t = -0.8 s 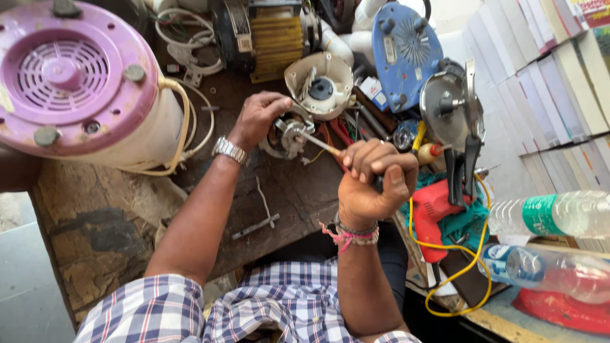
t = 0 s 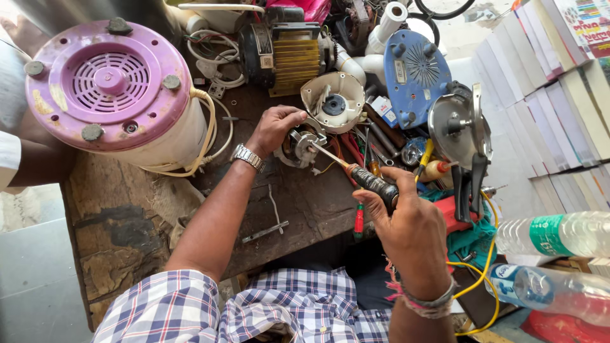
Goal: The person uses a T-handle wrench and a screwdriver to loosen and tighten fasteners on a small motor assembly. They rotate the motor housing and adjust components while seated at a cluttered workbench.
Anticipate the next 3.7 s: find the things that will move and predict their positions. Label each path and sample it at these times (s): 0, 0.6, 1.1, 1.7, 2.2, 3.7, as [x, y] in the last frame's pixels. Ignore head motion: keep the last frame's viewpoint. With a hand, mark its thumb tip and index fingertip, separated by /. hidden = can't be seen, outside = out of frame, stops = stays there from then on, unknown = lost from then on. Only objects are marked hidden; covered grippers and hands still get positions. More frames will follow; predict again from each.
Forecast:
black-handled screwdriver: [355, 172] [359, 163] [355, 162] [366, 184] [355, 178] [353, 179]
right hand: [359, 195]/[388, 173] [366, 177]/[396, 134] [347, 185]/[374, 148] [377, 198]/[392, 189] [362, 192]/[375, 182] [363, 197]/[372, 187]

